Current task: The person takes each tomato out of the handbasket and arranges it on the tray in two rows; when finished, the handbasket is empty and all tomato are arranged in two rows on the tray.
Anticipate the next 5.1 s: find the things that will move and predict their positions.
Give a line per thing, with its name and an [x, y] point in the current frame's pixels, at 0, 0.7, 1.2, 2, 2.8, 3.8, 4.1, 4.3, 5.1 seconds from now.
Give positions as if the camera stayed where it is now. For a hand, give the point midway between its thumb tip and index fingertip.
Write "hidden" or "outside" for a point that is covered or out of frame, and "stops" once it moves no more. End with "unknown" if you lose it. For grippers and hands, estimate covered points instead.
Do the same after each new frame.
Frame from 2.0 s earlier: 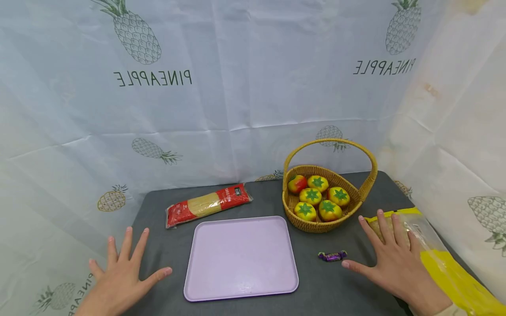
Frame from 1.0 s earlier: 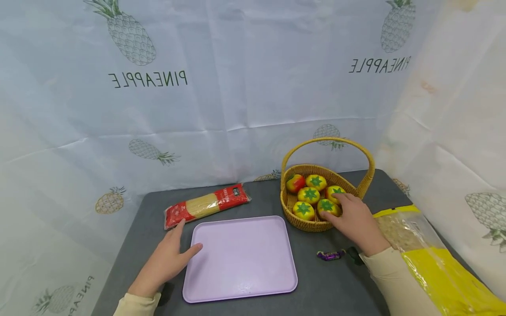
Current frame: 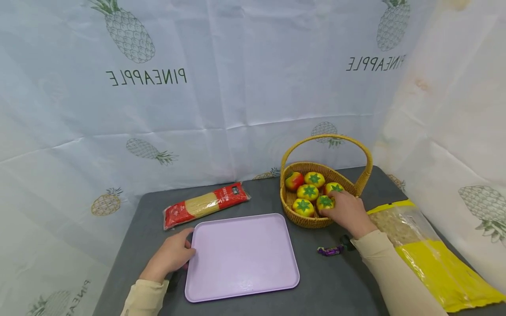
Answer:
yellow-red tomato: [325, 205] [327, 203] [324, 196] [248, 209] [213, 235] [210, 238] stops
right hand: [327, 206] [328, 204] [323, 197] [246, 212] [209, 239] [206, 241] [207, 239] [219, 228] [303, 203]

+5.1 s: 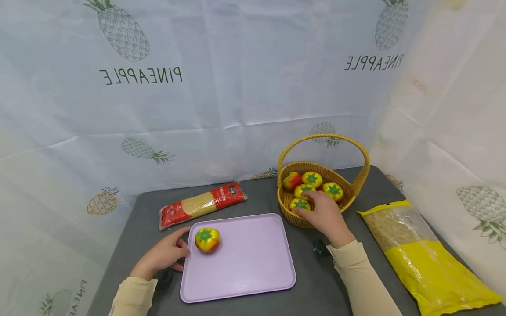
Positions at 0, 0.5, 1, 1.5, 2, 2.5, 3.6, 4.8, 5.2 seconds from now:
yellow-red tomato: [300, 206] [299, 206] [300, 206] [304, 205] [310, 202] [305, 198] [250, 224] [239, 238] [238, 238]
right hand: [300, 204] [299, 205] [298, 206] [302, 205] [309, 199] [305, 198] [245, 225] [234, 237] [233, 237]

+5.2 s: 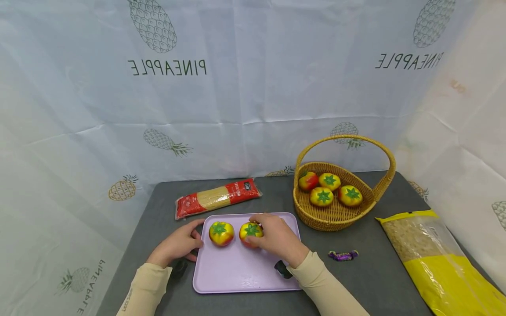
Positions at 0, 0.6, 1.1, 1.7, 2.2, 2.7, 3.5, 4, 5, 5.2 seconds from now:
yellow-red tomato: [322, 197] [322, 197] [322, 197] [322, 197] [322, 197] [322, 197] [321, 197] [320, 196] [311, 196] [302, 199]
right hand: [247, 233] [246, 233] [245, 234] [248, 231] [279, 211] [321, 199] [322, 199] [321, 198] [315, 197] [305, 201]

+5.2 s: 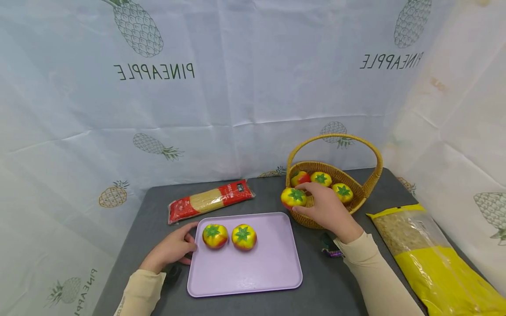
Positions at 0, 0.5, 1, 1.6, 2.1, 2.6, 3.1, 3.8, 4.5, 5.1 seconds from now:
yellow-red tomato: [293, 198] [280, 212] [273, 228] stops
right hand: [296, 200] [282, 217] [274, 231] [274, 235] [274, 235] [273, 234] [274, 232] [316, 204] [337, 196] [337, 193]

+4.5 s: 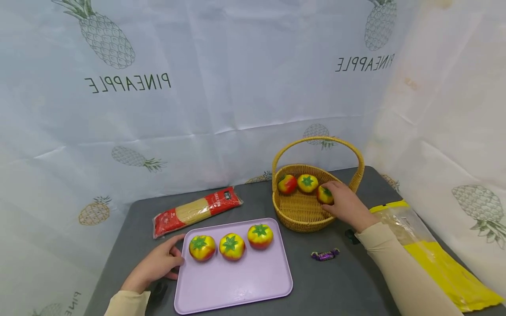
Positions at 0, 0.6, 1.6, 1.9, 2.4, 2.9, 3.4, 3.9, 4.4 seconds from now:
yellow-red tomato: [326, 195] [324, 193] [306, 198] [272, 213] [221, 252] [197, 282] stops
right hand: [324, 197] [324, 194] [304, 200] [270, 217] [215, 259] [193, 289] [190, 292] stops

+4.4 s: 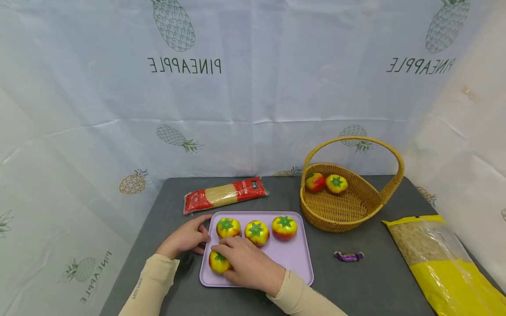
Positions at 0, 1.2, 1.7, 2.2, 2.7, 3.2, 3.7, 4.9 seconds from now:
yellow-red tomato: [315, 182] [315, 182] [315, 182] [315, 182] [315, 182] [313, 182] [312, 182] [294, 215]
right hand: [216, 265] [222, 256] [277, 226] [321, 186] [318, 175] [313, 178] [311, 183] [293, 218]

